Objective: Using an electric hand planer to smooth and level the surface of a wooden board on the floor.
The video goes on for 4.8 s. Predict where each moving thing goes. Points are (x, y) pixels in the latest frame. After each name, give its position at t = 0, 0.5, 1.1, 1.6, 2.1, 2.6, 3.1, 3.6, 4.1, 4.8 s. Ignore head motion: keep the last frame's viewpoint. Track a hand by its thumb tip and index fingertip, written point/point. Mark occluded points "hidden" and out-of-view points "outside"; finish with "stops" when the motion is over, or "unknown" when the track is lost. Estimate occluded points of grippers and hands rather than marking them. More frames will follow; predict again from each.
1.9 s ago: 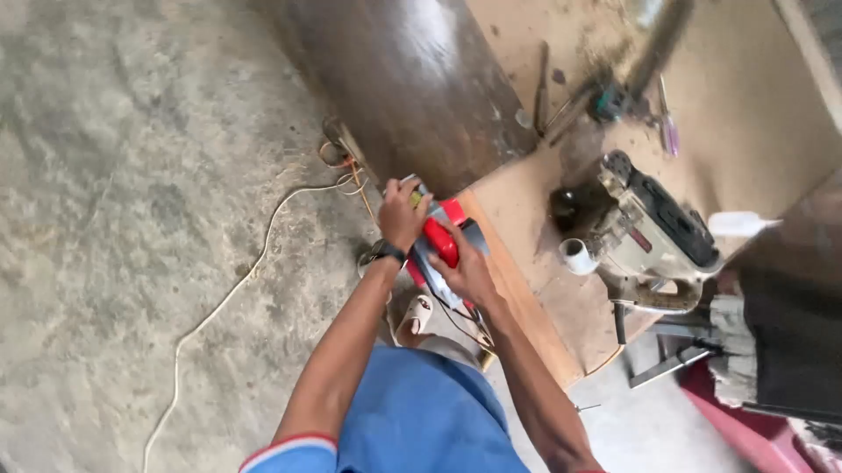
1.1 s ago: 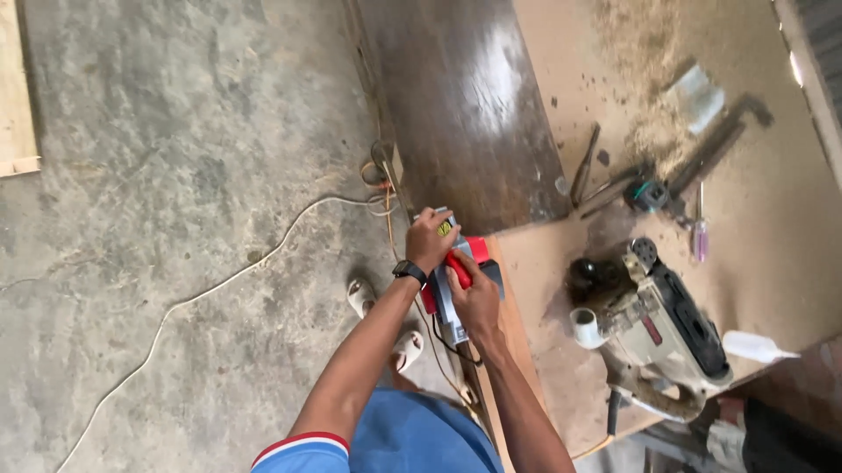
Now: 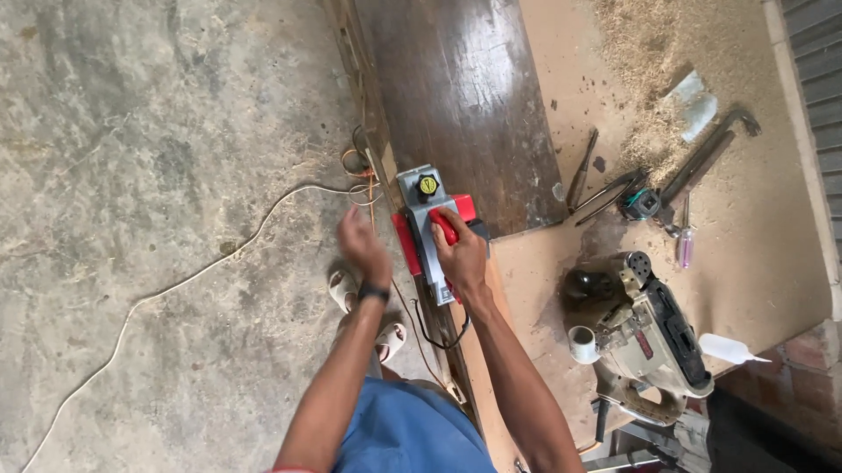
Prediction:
red and grey electric hand planer: (437, 233) (428, 193) (413, 148) (397, 116) (378, 69) (359, 4) outside outside outside outside
left hand: (363, 221)/(356, 205) (453, 332)/(441, 320) (424, 251)/(413, 245) (421, 245)/(412, 264) (419, 247)/(397, 252) (401, 166)/(390, 179) (407, 165)/(380, 169) (378, 72)/(367, 78) (379, 79)/(356, 79) (378, 80)/(353, 74)
right hand: (432, 227)/(437, 209) (425, 180)/(426, 165) (410, 122)/(414, 109) (394, 88)/(399, 73) (378, 35)/(384, 26) outside outside outside outside outside

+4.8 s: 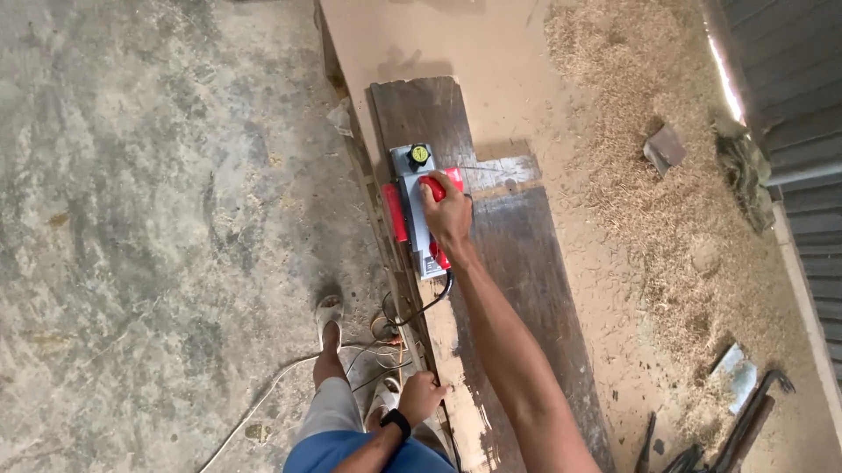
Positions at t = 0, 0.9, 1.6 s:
red and grey electric hand planer: (424, 209) (400, 132) (380, 72)
right hand: (423, 185)/(428, 173) (405, 116)/(406, 108) (392, 43)/(394, 37)

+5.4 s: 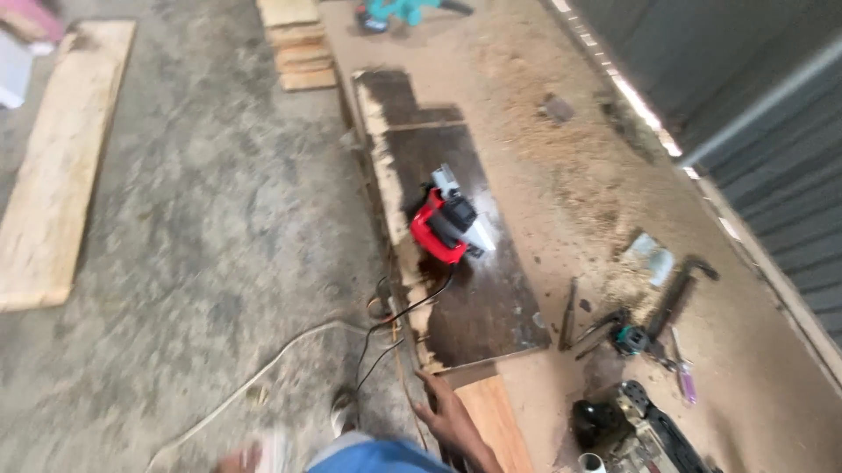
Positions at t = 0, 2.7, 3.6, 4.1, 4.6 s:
grey face mask: hidden hidden hidden (396, 341) (486, 344)
right hand: (414, 404)/(414, 370) (447, 342)/(486, 325) (453, 341)/(481, 331) (441, 307)/(427, 311) (549, 358)/(540, 382)

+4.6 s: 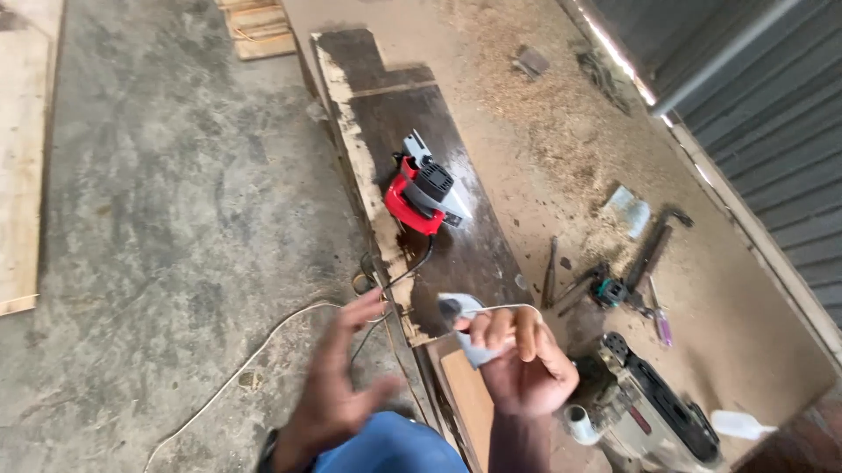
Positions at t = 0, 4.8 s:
red and grey electric hand planer: (422, 189) (449, 309)
left hand: (403, 378)/(387, 307) (142, 393)/(152, 371)
right hand: (534, 337)/(527, 362) (460, 330)/(465, 288)

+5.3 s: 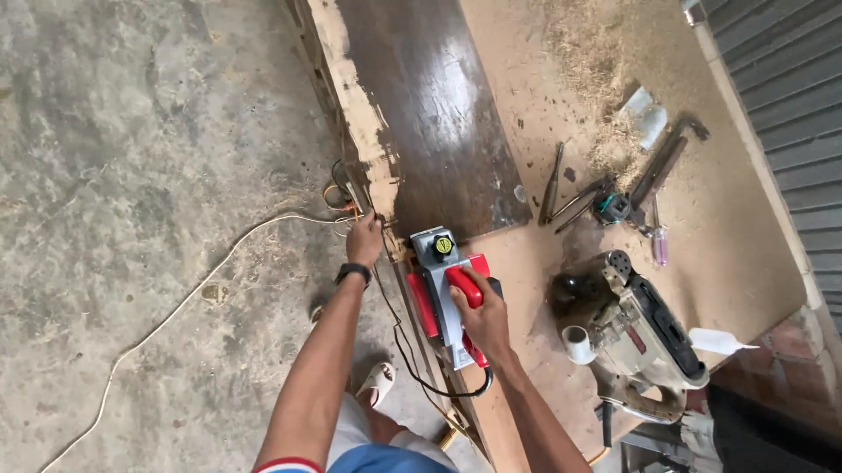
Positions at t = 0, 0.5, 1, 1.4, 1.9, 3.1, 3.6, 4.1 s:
red and grey electric hand planer: (450, 294) (437, 277) (429, 265) (426, 244) (412, 213) (393, 139) (386, 118) (377, 88)
left hand: (378, 221)/(373, 210) (375, 221)/(370, 207) (366, 224)/(372, 206) (364, 225)/(374, 207) (362, 225)/(372, 207) (370, 241)/(365, 210) (346, 253)/(343, 256) (366, 192)/(366, 206)
right hand: (448, 294)/(460, 268) (439, 279)/(446, 256) (432, 264)/(440, 243) (426, 238)/(433, 219) (413, 201)/(419, 185) (393, 119)/(397, 105) (389, 96)/(392, 82) (377, 68)/(383, 50)

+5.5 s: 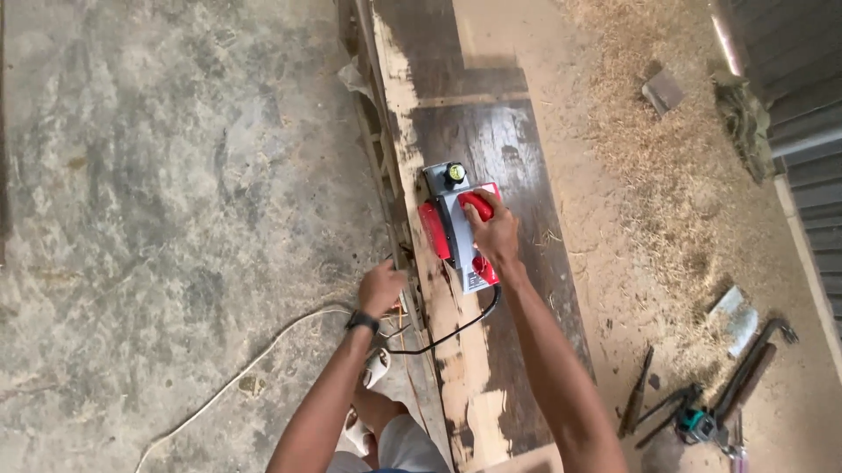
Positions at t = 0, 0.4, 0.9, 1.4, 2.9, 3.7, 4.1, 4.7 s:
red and grey electric hand planer: (460, 226) (451, 183) (445, 145) (432, 92) outside outside outside (514, 224)
left hand: (407, 276)/(397, 264) (419, 260)/(415, 265) (417, 246)/(413, 249) (413, 170)/(401, 171) (399, 179)/(378, 175) (400, 191)/(379, 186) (402, 189)/(390, 192) (420, 291)/(413, 284)
right hand: (463, 209)/(471, 191) (451, 169)/(458, 152) (449, 128)/(457, 114) (434, 75)/(442, 62) outside outside outside (533, 207)/(550, 193)

